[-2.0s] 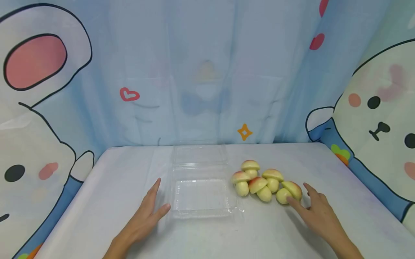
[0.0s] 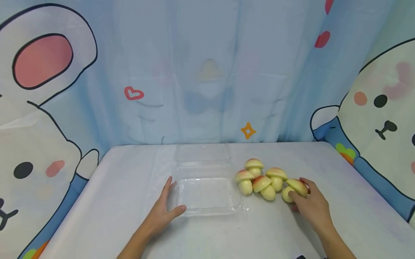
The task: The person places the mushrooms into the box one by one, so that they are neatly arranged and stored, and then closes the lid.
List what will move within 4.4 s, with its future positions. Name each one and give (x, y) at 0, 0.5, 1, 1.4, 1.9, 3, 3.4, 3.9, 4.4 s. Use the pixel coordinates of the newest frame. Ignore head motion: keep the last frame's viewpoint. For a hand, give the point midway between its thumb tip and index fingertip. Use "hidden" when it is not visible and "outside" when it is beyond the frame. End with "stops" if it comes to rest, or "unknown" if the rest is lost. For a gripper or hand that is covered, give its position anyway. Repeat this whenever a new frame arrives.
yellow toy mushroom with reddish cap: (295, 189) (298, 188) (296, 185) (288, 181) (275, 177) (254, 167) (244, 165) (232, 164) (221, 165)
right hand: (306, 182) (310, 180) (306, 177) (298, 174) (284, 171) (262, 162) (253, 161) (242, 160) (232, 161)

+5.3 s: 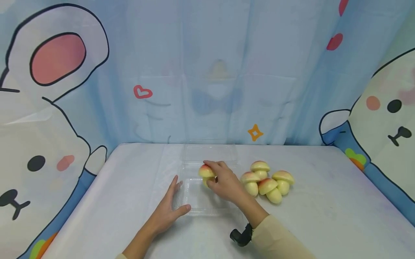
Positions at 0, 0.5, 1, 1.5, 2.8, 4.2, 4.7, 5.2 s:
yellow toy mushroom with reddish cap: (207, 174) (200, 178) (194, 180) stops
right hand: (218, 170) (211, 173) (206, 175) (205, 175) (211, 171) (229, 176) (248, 172) (268, 172)

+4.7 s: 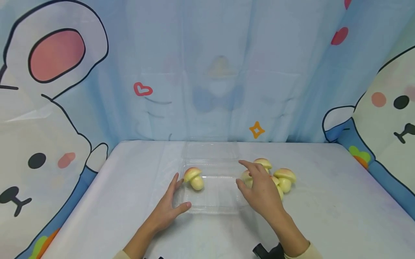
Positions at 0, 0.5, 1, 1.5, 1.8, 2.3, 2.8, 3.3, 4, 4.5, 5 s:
yellow toy mushroom with reddish cap: (271, 188) (271, 188) (271, 188) (270, 187) (270, 187) (270, 187) (271, 186) (273, 184) (272, 177) (267, 174) (260, 170)
right hand: (249, 170) (270, 170) (279, 175) (277, 180) (278, 182) (279, 182) (280, 182) (282, 180) (282, 174) (278, 171) (270, 167)

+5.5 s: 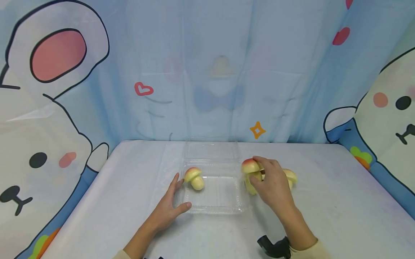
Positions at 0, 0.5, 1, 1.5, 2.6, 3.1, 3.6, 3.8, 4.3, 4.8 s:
yellow toy mushroom with reddish cap: (252, 170) (242, 169) (231, 170) (225, 172) (218, 174) (215, 175) stops
right hand: (263, 166) (253, 165) (241, 166) (236, 168) (229, 170) (225, 171) stops

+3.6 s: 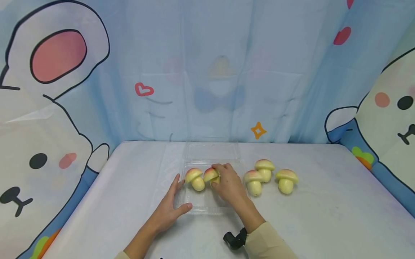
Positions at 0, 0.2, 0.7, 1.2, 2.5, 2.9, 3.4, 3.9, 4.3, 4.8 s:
right hand: (224, 173) (224, 174) (223, 173) (224, 172) (244, 165) (250, 164) (262, 164) (267, 171) (265, 174) (264, 176)

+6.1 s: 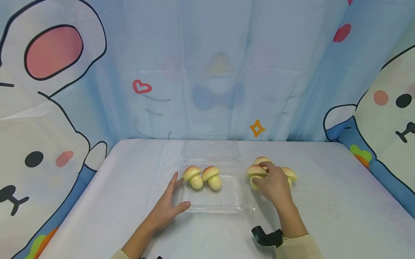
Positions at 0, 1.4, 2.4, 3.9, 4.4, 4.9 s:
yellow toy mushroom with reddish cap: (256, 176) (252, 167) (241, 165) (229, 174) (229, 176) (228, 177)
right hand: (268, 171) (265, 162) (252, 161) (240, 169) stops

